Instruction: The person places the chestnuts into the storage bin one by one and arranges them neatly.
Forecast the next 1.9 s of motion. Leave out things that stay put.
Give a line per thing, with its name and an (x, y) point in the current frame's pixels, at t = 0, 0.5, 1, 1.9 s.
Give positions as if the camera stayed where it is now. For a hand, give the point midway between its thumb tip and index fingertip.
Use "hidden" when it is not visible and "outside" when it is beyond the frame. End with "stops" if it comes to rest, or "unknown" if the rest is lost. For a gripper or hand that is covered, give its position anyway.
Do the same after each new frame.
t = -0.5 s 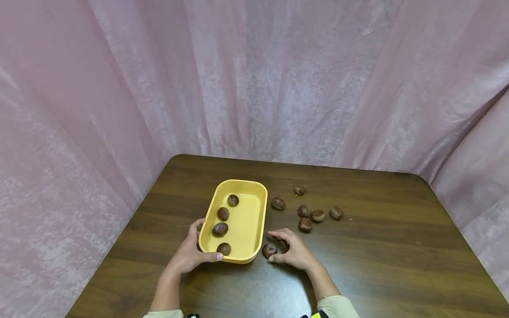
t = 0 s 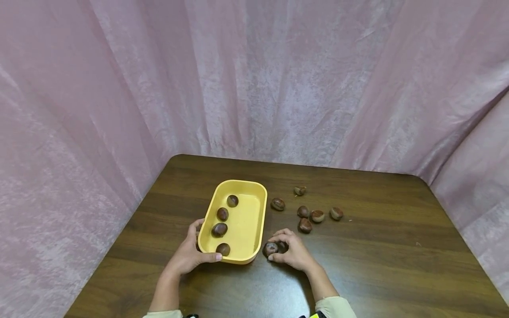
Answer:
dark brown chestnut: (270, 249) (282, 236) (280, 221) (253, 204)
right hand: (267, 249) (278, 237) (276, 222) (249, 203)

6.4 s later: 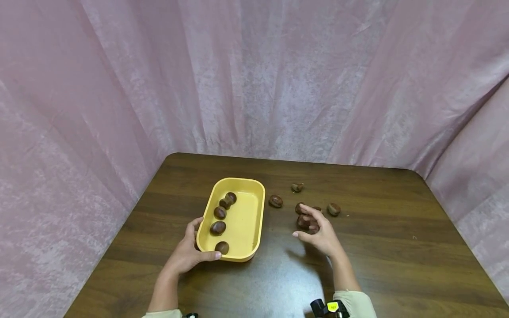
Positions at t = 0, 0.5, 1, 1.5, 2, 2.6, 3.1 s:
reddish brown chestnut: (303, 222) (303, 222) (303, 222) (305, 220) (295, 214) (277, 209) (262, 208)
right hand: (294, 219) (300, 219) (298, 219) (299, 220) (288, 214) (270, 211) (259, 210)

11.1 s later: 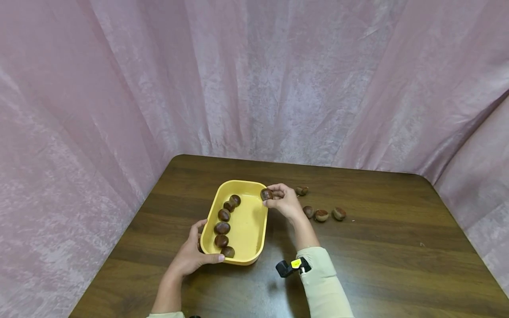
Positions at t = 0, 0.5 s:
brown oval chestnut: (266, 194) (256, 195)
right hand: (263, 194) (251, 196)

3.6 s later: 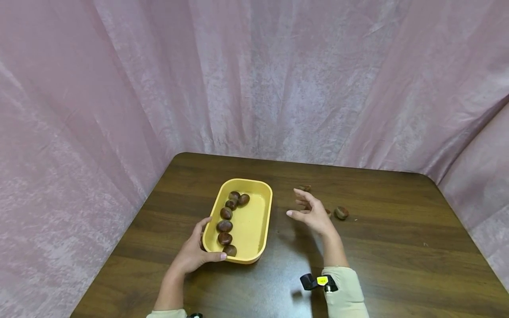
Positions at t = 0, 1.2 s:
right hand: (288, 200) (306, 186)

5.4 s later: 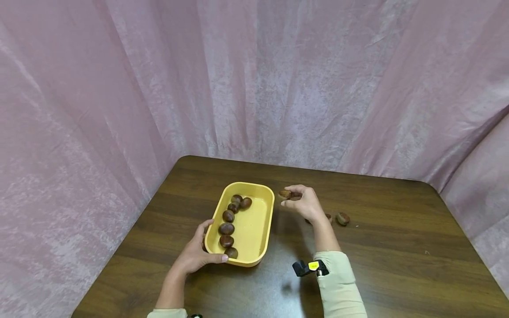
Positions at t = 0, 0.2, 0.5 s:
brown chestnut with tan patch: (285, 194) (280, 195) (274, 194)
right hand: (281, 196) (277, 195) (270, 195)

